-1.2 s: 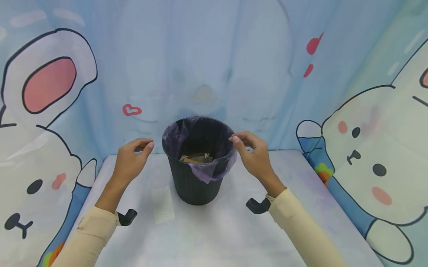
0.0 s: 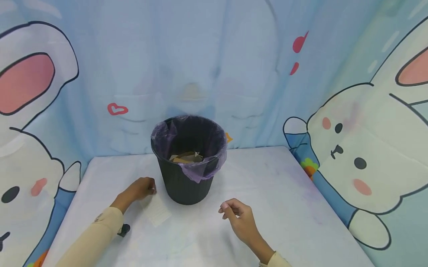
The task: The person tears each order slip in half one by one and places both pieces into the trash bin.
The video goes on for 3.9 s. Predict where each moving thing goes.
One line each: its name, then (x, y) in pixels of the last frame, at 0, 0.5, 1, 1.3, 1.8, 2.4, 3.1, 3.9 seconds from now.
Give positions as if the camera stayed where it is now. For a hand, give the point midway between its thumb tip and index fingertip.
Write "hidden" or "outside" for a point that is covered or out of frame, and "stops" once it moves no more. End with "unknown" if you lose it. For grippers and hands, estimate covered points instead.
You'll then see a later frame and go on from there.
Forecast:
white paper order slip: (156, 211) (153, 213) (166, 215) (167, 211) (172, 217) (177, 222) stops
left hand: (168, 190) (165, 192) (169, 195) (171, 196) (183, 204) (188, 213) stops
right hand: (232, 204) (207, 201) (188, 200) (189, 200) (188, 206) (191, 213) (193, 209) (192, 209)

